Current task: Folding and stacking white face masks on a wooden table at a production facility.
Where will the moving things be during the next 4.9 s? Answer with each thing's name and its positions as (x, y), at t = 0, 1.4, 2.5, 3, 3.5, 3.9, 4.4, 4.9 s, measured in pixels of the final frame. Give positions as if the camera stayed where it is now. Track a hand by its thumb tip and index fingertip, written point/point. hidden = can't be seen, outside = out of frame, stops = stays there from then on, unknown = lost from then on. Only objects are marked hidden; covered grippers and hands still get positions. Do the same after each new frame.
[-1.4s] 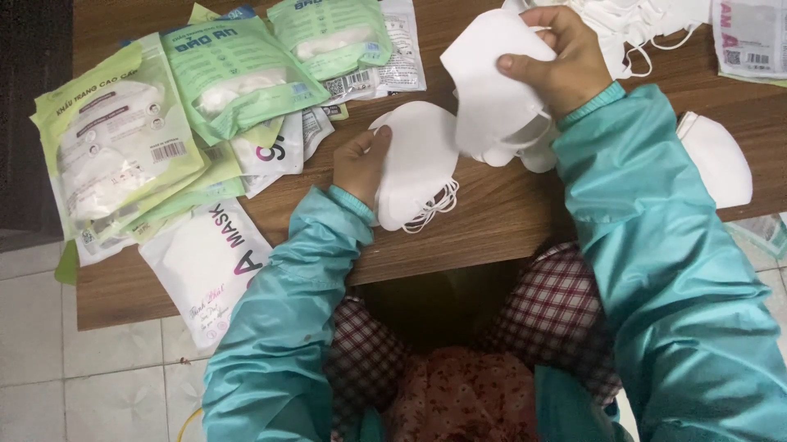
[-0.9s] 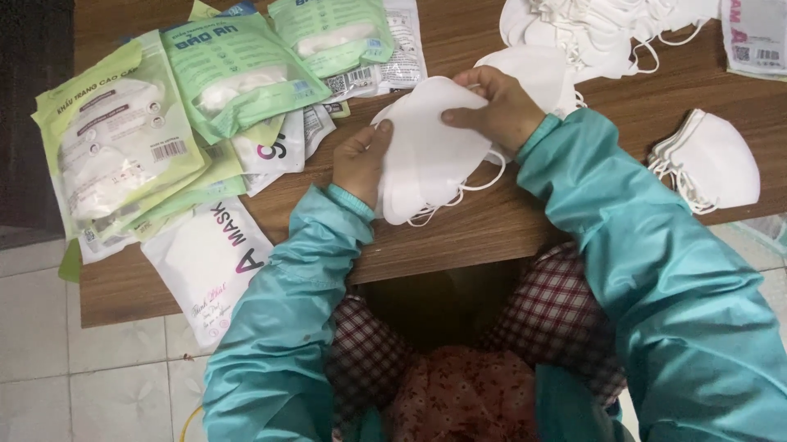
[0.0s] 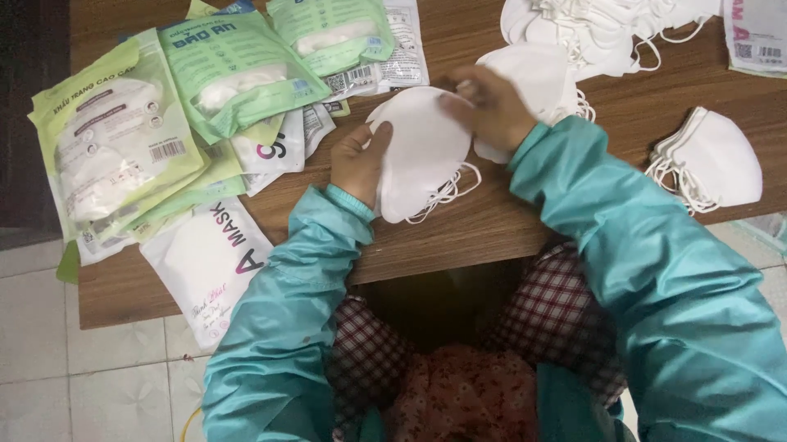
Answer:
stack of white face masks: (418, 157) (426, 162) (415, 172) (417, 158) (424, 163) (411, 158) (411, 161) (404, 168)
white folded face mask: (531, 81) (505, 100) (440, 135) (421, 151) (424, 161) (412, 155) (413, 159) hidden
white folded face mask: hidden hidden hidden (515, 90) (515, 90) (515, 90) (494, 102) hidden
left hand: (384, 129)/(388, 128) (398, 136)/(399, 134) (386, 128)/(394, 122) (387, 128)/(394, 119) (405, 145)/(411, 120) (389, 138)/(393, 118) (393, 137)/(397, 122) (393, 132)/(396, 126)
right hand: (444, 104)/(445, 75) (517, 96)/(532, 46) (469, 103)/(467, 92) (440, 123)/(448, 67) (440, 128)/(434, 112) (507, 108)/(530, 44) (507, 101)/(531, 39) (505, 72)/(507, 62)

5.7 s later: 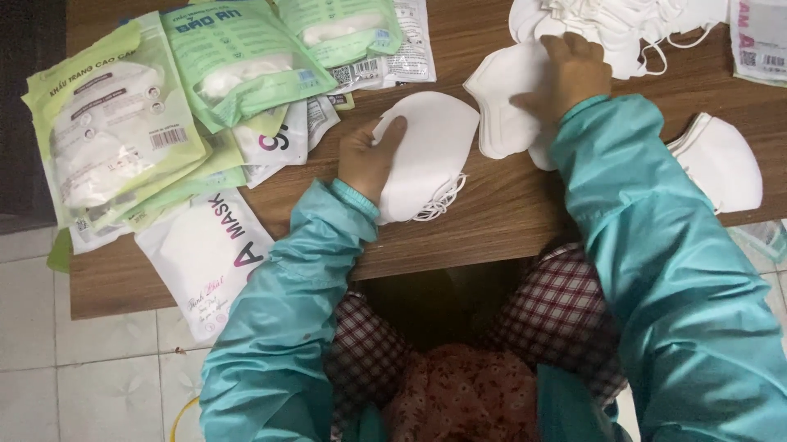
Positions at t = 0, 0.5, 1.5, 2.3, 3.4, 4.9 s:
stack of white face masks: (422, 155) (413, 151) (392, 130) (430, 169) (405, 156) (417, 175)
white folded face mask: (425, 151) (422, 145) (408, 122) hidden hidden hidden
white folded face mask: (508, 98) (508, 98) (503, 106) (532, 97) (419, 147) (423, 170)
left hand: (400, 124)/(400, 122) (384, 120)/(384, 119) (354, 105)/(356, 102) (412, 140)/(410, 132) (357, 130)/(366, 131) (392, 154)/(373, 123)
right hand: (520, 101)/(546, 36) (513, 93)/(519, 46) (539, 86)/(534, 64) (574, 78)/(581, 51) (437, 108)/(432, 105) (495, 132)/(523, 61)

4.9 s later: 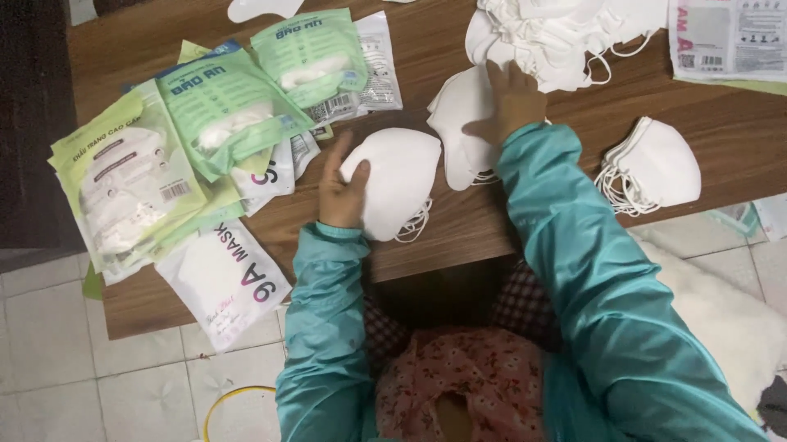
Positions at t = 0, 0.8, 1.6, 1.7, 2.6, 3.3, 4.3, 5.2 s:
stack of white face masks: (395, 182) (396, 173) (411, 177) (411, 178) (399, 179) (394, 181) (398, 173) (398, 176)
white folded face mask: (467, 123) (454, 107) (413, 175) (413, 175) hidden hidden hidden hidden
white folded face mask: hidden hidden (478, 122) (476, 122) (454, 145) (420, 174) (401, 170) (401, 173)
white folded face mask: hidden hidden hidden hidden hidden (483, 107) (483, 107) (474, 130)
left hand: (368, 165)/(348, 137) (365, 148)/(369, 142) (377, 159)/(379, 156) (377, 160)/(379, 156) (381, 161)/(380, 152) (390, 167)/(399, 164) (373, 168)/(372, 150) (378, 167)/(378, 152)
right hand: (469, 130)/(489, 59) (488, 86)/(487, 67) (491, 122)/(507, 68) (489, 124)/(506, 70) (477, 105)/(484, 97) (436, 134)/(443, 127) (490, 125)/(509, 70) (503, 115)/(504, 101)

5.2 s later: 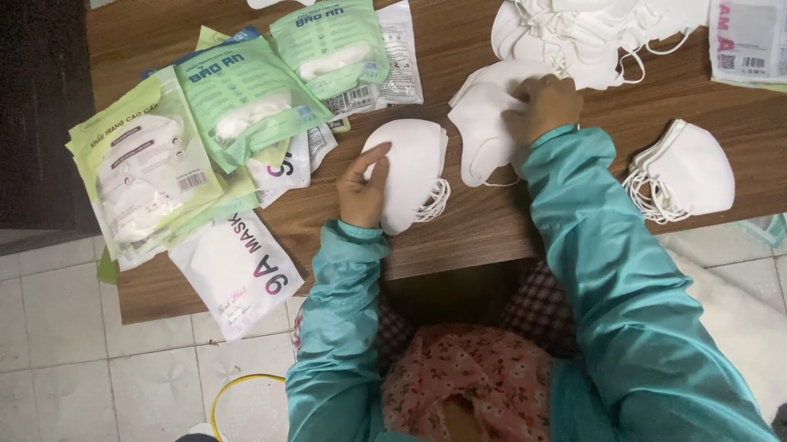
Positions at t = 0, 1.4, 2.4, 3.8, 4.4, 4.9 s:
stack of white face masks: (406, 172) (414, 176) (415, 176) (393, 168) (339, 160) (362, 166)
white folded face mask: (487, 129) (417, 173) (419, 173) hidden hidden hidden
white folded face mask: hidden (496, 109) (499, 110) (398, 158) (343, 153) (366, 160)
white folded face mask: hidden hidden hidden hidden (422, 146) (473, 86)
left hand: (385, 162)/(386, 147) (389, 166)/(392, 149) (390, 166)/(392, 150) (365, 153)/(357, 138) (303, 157)/(295, 141) (324, 157)/(319, 142)
right hand: (515, 114)/(518, 100) (521, 110)/(556, 60) (525, 111)/(559, 57) (428, 175)/(433, 161) (372, 184)/(389, 150) (493, 132)/(465, 89)

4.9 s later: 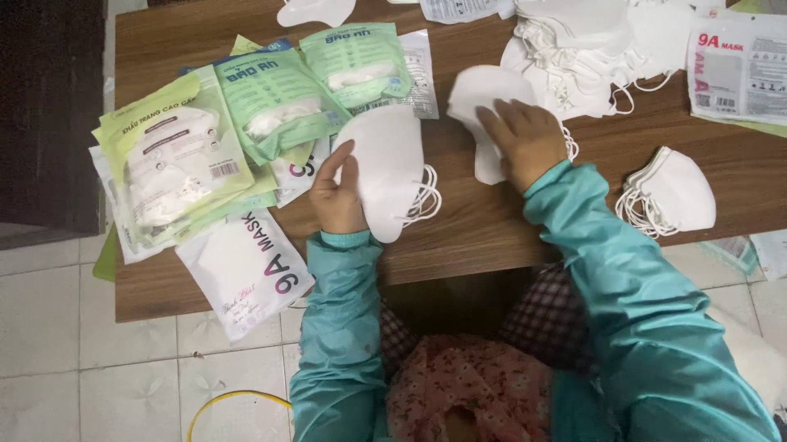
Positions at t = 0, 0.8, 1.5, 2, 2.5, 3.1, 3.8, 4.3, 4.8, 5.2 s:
stack of white face masks: (384, 169) (425, 181) (425, 181) (426, 185) (434, 185) (424, 178) (441, 186) (435, 181) (441, 180) (425, 174)
white folded face mask: (385, 166) (424, 178) hidden hidden hidden hidden hidden hidden hidden hidden
white folded face mask: (487, 104) (503, 121) (487, 124) (442, 158) (444, 173) (487, 143) (448, 179) (437, 179) (444, 178) (427, 172)
left hand: (349, 159)/(346, 144) (399, 172)/(399, 153) (407, 158)/(405, 148) (396, 157)/(410, 151) (402, 168)/(413, 165) (400, 163)/(402, 158) (417, 169)/(422, 171) (409, 166)/(407, 156) (425, 173)/(432, 161) (410, 166)/(414, 154)
right hand: (502, 148)/(481, 107) (510, 135)/(542, 73) (516, 116)/(527, 117) (470, 148)/(473, 142) (463, 141)/(479, 116) (524, 109)/(523, 101) (462, 144)/(477, 110) (456, 152)/(457, 132) (481, 131)/(477, 118) (513, 138)/(517, 116)

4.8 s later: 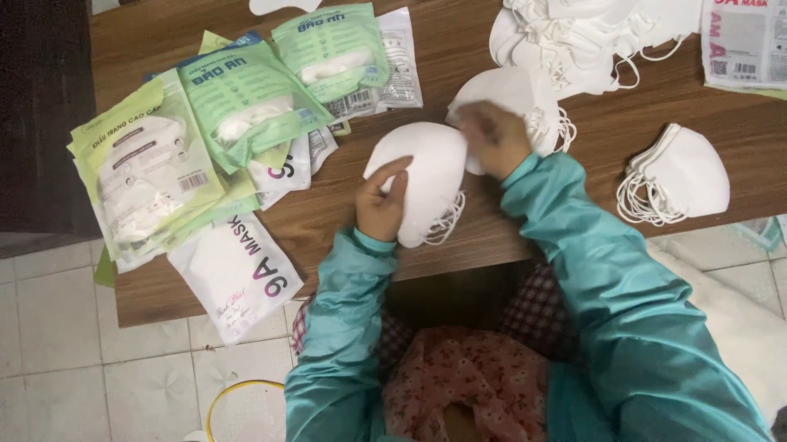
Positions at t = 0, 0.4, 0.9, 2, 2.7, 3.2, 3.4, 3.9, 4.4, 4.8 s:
stack of white face masks: (421, 179) (404, 174) (404, 174) (398, 173) (410, 182) (413, 181) (412, 183) (413, 183) (421, 185) (423, 185)
white folded face mask: (423, 177) (406, 171) (406, 171) (400, 171) hidden hidden hidden hidden hidden hidden
white folded face mask: (502, 98) (502, 98) (490, 117) (481, 103) (431, 170) (435, 173) (437, 165) (442, 166) (432, 182) (435, 181)
left hand: (404, 173)/(410, 160) (387, 167)/(391, 153) (389, 172)/(392, 158) (387, 168)/(387, 155) (385, 168)/(390, 167) (385, 167)/(391, 164) (383, 165)/(388, 162) (383, 167)/(388, 163) (406, 168)/(381, 138) (409, 176)/(413, 165)
right hand: (463, 123)/(458, 109) (503, 125)/(507, 101) (502, 127)/(525, 86) (510, 98)/(513, 85) (458, 132)/(463, 114) (456, 127)/(457, 125) (474, 120)/(475, 115) (479, 115)/(476, 112) (441, 145)/(441, 126) (467, 114)/(462, 102)

